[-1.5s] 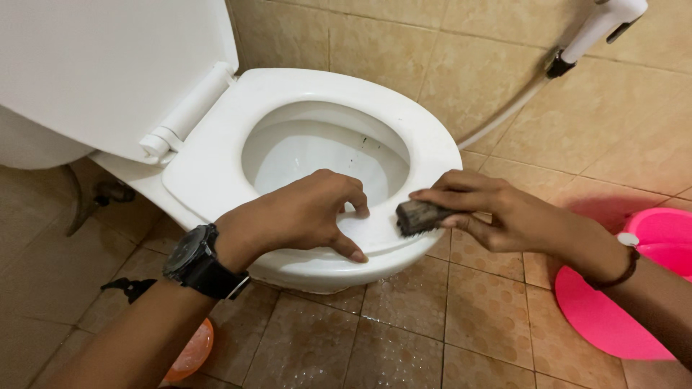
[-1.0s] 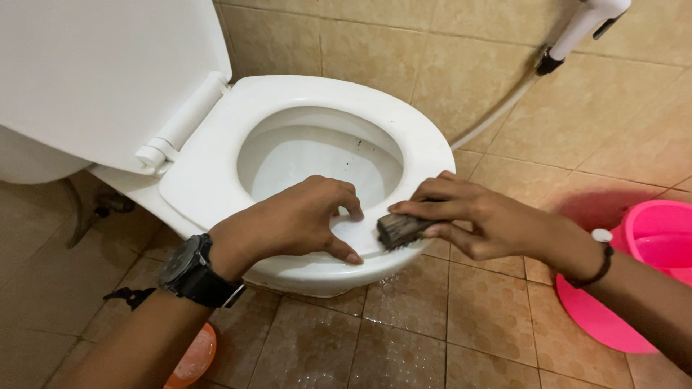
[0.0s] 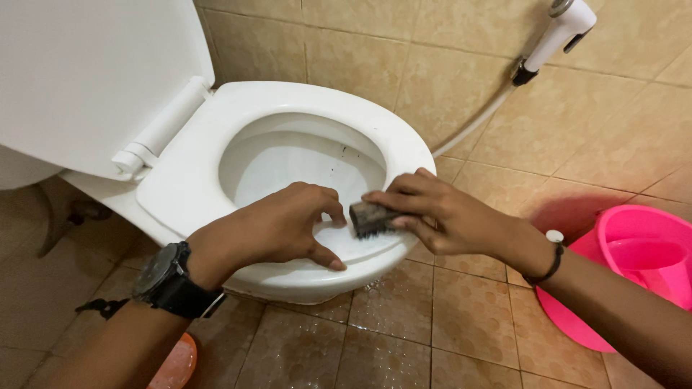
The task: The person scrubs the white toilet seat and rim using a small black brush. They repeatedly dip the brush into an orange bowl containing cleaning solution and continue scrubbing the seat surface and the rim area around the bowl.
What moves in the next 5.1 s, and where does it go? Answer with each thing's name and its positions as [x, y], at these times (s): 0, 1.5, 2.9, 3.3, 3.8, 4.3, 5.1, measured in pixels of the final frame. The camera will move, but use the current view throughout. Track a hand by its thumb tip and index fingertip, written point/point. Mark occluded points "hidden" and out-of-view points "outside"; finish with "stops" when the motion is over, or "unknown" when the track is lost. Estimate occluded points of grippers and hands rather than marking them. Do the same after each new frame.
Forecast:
small black scrub brush: [375, 217] [378, 128] [378, 136] [373, 129] [360, 127] [379, 147] [377, 108]
left hand: [337, 273]/[340, 225] [345, 274]/[340, 233] [340, 270]/[337, 224] [283, 180]/[278, 161] [220, 165]/[209, 157] [219, 166]/[208, 158] [215, 166]/[206, 158]
right hand: [397, 225]/[367, 199] [391, 133]/[371, 115] [388, 142]/[373, 124] [384, 134]/[366, 118] [371, 130]/[355, 112] [395, 153]/[375, 138] [386, 115]/[380, 90]

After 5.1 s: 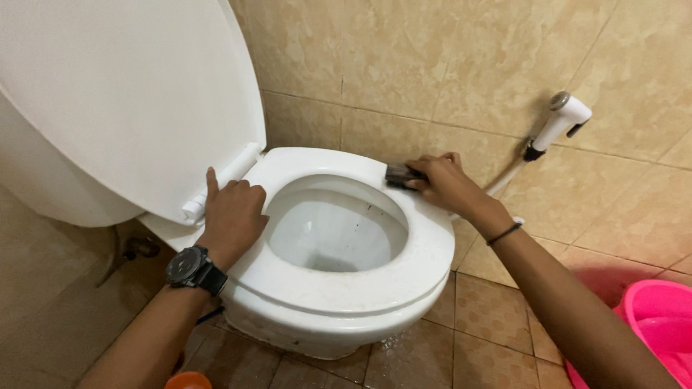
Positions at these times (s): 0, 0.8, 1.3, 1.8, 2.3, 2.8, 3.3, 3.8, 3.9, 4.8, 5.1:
small black scrub brush: [403, 177] [406, 193] [405, 192] [389, 179] [383, 194] [396, 188] [387, 180] [391, 181] [403, 173] [396, 179] [403, 173]
right hand: [412, 183]/[406, 163] [417, 197]/[407, 181] [418, 200]/[408, 181] [400, 188]/[390, 171] [396, 196]/[382, 187] [409, 192]/[399, 179] [398, 188]/[395, 176] [401, 190]/[398, 175] [408, 182]/[410, 170] [408, 188]/[401, 168] [410, 181]/[398, 151]

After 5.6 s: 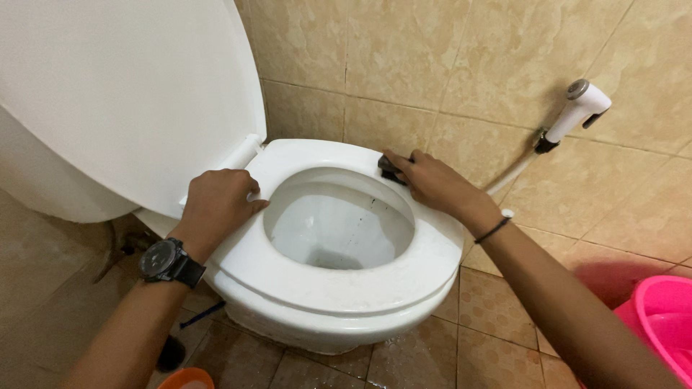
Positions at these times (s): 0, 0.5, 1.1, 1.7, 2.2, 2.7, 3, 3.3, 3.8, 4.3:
small black scrub brush: [394, 170] [396, 166] [383, 164] [387, 152] [382, 159] [362, 159] [381, 148] [367, 172] [361, 155] [397, 158]
right hand: [402, 175]/[383, 151] [402, 173]/[386, 146] [392, 173]/[374, 148] [388, 160]/[379, 134] [385, 165]/[370, 141] [368, 170]/[352, 146] [379, 156]/[370, 131] [373, 183]/[357, 158] [367, 166]/[353, 140] [401, 163]/[405, 151]

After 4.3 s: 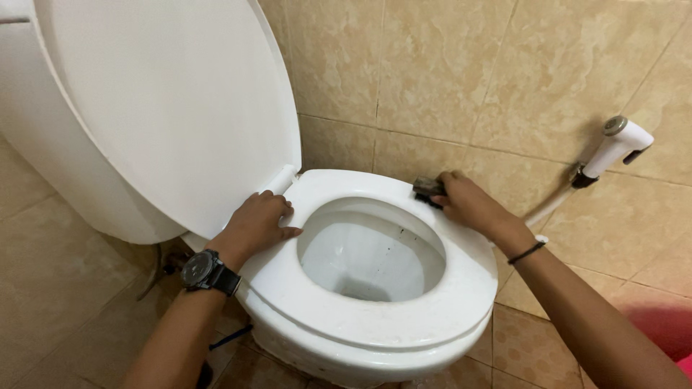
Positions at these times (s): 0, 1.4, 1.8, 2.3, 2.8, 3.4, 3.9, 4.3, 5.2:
small black scrub brush: [429, 192] [427, 197] [418, 204] [385, 172] [403, 179] [389, 181] [321, 188] [226, 346] outside
left hand: [297, 234]/[287, 218] [300, 239]/[292, 218] [300, 237]/[296, 215] [295, 238]/[293, 214] [297, 232]/[294, 213] [301, 235]/[297, 213] [262, 275]/[263, 255] [185, 352]/[194, 340] outside
right hand: [434, 197]/[437, 186] [432, 210]/[445, 206] [426, 212]/[429, 205] [387, 181]/[395, 175] [405, 186]/[409, 175] [397, 192]/[399, 180] [325, 202]/[331, 188] [256, 348]/[240, 321] outside/[238, 381]

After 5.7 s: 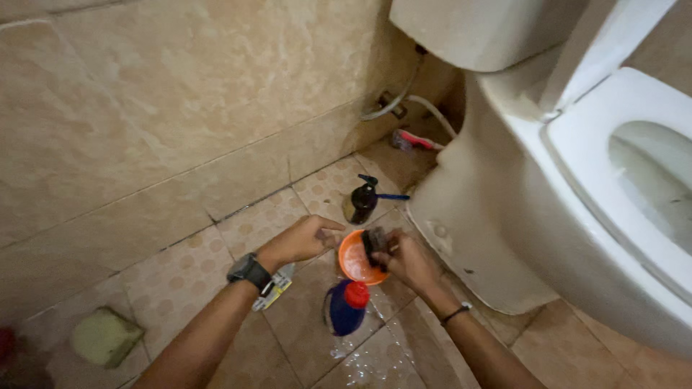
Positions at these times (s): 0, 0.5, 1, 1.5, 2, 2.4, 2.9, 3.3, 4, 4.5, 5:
small black scrub brush: [375, 247] [420, 160] [667, 94] [688, 150] outside outside outside outside [674, 142] [686, 158] outside
left hand: [331, 243]/[340, 230] [380, 163]/[387, 155] [538, 181]/[531, 169] [588, 152]/[581, 139] [560, 127]/[557, 117] [582, 123]/[572, 117] [584, 114]/[584, 115] [584, 116]/[583, 119] [584, 117]/[582, 119] [588, 114]/[585, 116] [603, 134]/[591, 119]
right hand: [376, 254]/[383, 245] [432, 167]/[418, 168] [687, 90]/[660, 88] outside outside outside outside outside [676, 164]/[687, 134] outside outside

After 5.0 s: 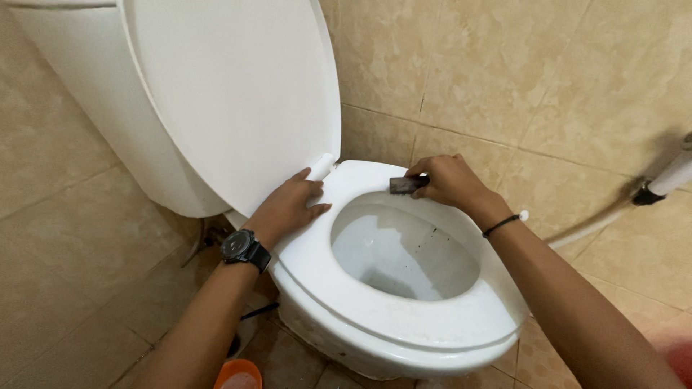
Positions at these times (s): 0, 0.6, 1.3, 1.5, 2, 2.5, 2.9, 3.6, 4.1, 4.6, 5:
small black scrub brush: [408, 185] [413, 180] [412, 180] [405, 172] [403, 170] [403, 174] [405, 179] [417, 167] [397, 174] [372, 166] [395, 174]
left hand: [327, 207]/[320, 199] [312, 199]/[320, 197] [312, 202]/[321, 194] [312, 202]/[320, 196] [313, 201]/[321, 196] [318, 204]/[319, 193] [320, 204]/[320, 193] stops
right hand: [415, 197]/[410, 175] [426, 189]/[415, 172] [420, 191]/[418, 175] [409, 182]/[412, 171] [410, 177]/[410, 171] [411, 179]/[408, 168] [410, 186]/[407, 170] [418, 172]/[423, 163] [402, 174]/[403, 169] [379, 175]/[381, 164] [401, 178]/[403, 172]

